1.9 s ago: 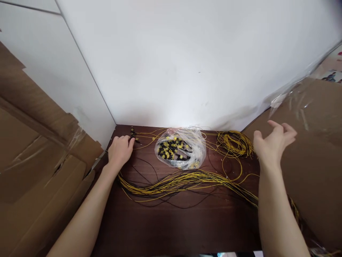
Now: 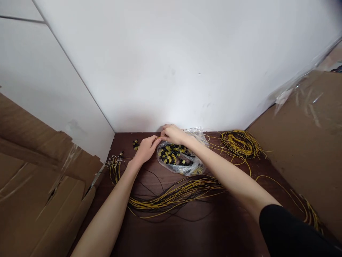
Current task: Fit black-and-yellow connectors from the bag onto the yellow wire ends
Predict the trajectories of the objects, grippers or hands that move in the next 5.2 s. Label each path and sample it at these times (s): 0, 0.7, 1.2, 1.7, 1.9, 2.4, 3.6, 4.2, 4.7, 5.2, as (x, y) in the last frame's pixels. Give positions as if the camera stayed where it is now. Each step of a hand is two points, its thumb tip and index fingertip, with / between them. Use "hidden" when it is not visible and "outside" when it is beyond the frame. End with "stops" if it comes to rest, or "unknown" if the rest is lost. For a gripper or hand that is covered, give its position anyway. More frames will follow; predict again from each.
yellow wires with fitted connectors: (209, 141) (210, 124) (241, 111) (231, 126) (227, 127) (212, 134) stops
left hand: (160, 139)/(161, 143) (155, 137)/(154, 145) (154, 137)/(154, 145) (152, 136)/(152, 143) (150, 134)/(151, 142) (151, 135)/(153, 141) (152, 135)/(154, 138) (153, 138)/(154, 138) (156, 141)/(156, 136) (140, 146)/(145, 139)
right hand: (160, 139)/(162, 140) (216, 123)/(216, 131) unknown

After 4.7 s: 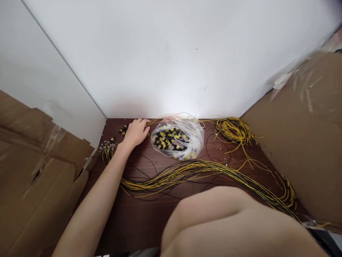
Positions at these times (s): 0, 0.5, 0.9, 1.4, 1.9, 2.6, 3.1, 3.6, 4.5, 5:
long yellow and black wire bundle: (190, 168) (190, 168) (190, 168) (198, 173) (206, 175) (202, 174) (202, 174) (202, 173) (204, 172) (189, 174)
single black wire: (152, 162) (152, 162) (152, 162) (152, 162) (160, 162) (162, 162) (164, 161) (166, 159) (171, 156) (174, 149)
left hand: (150, 127)/(151, 123) (133, 132)/(139, 125) (125, 148)/(130, 143) (132, 155)/(134, 156) (137, 153)/(140, 157) (133, 147)/(141, 150) (144, 154)/(137, 156) (140, 157)/(137, 159) (129, 155)/(126, 158) (133, 153)/(136, 152)

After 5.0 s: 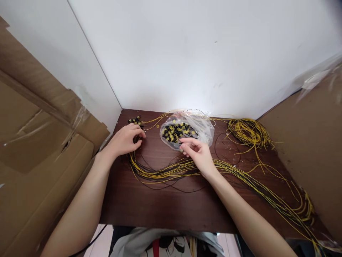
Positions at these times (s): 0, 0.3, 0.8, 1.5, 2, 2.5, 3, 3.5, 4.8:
single black wire: (181, 142) (191, 134) (184, 143) (173, 149) (170, 151) (173, 149) (163, 137) (183, 122) (165, 120)
left hand: (142, 141)/(144, 140) (140, 135)/(138, 138) (177, 159)/(177, 158) (173, 145)/(174, 149) (164, 134)/(164, 141) (172, 149)/(174, 152) (148, 124)/(151, 126) (134, 120)/(136, 121) (150, 125)/(153, 140)
right hand: (181, 145)/(179, 142) (192, 140)/(190, 136) (192, 140)/(190, 142) (176, 154)/(173, 155) (172, 159)/(172, 160) (177, 152)/(174, 154) (179, 148)/(177, 152) (240, 125)/(235, 135) (193, 142)/(190, 142)

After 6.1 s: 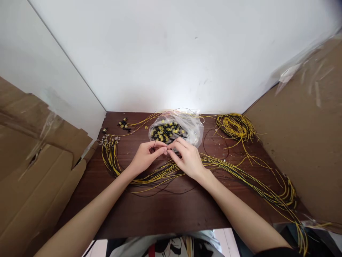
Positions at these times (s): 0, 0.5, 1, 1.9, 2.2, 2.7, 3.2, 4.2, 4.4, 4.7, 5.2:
single black wire: (156, 139) (150, 132) (148, 133) (151, 138) (151, 139) (151, 139) (152, 138) (155, 141) stops
left hand: (167, 148)/(168, 148) (164, 145)/(163, 143) (163, 144)/(162, 144) (166, 148)/(164, 146) (166, 148)/(165, 146) (166, 148)/(165, 146) (166, 147)/(165, 145) (168, 151)/(167, 149) stops
right hand: (170, 150)/(168, 150) (177, 144)/(169, 141) (172, 150)/(166, 149) (167, 152)/(164, 147) (169, 150)/(167, 148) (172, 149)/(170, 149) (174, 152)/(173, 154) (176, 152)/(176, 155) (176, 153)/(176, 155) stops

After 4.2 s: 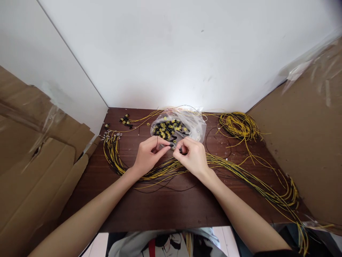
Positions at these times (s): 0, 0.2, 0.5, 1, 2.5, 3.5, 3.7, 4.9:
right hand: (178, 150)/(178, 152) (178, 150)/(178, 152) (176, 148)/(175, 151) (176, 148)/(175, 151) (174, 146)/(174, 147) (174, 145)/(175, 149) stops

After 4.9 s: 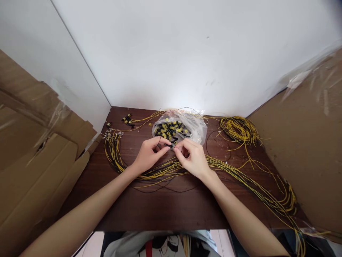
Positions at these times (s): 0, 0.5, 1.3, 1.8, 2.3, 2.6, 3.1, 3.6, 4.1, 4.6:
single black wire: (160, 138) (160, 138) (160, 138) (160, 138) (161, 139) (161, 139) (163, 140) (162, 139) (162, 139) (167, 145)
left hand: (169, 148)/(171, 145) (169, 148)/(171, 145) (169, 148)/(171, 145) (169, 147)/(171, 145) (170, 148)/(171, 145) (170, 149)/(171, 146) (170, 149)/(172, 147) (170, 148)/(172, 147) (170, 149)/(173, 146) (172, 152)/(176, 151)

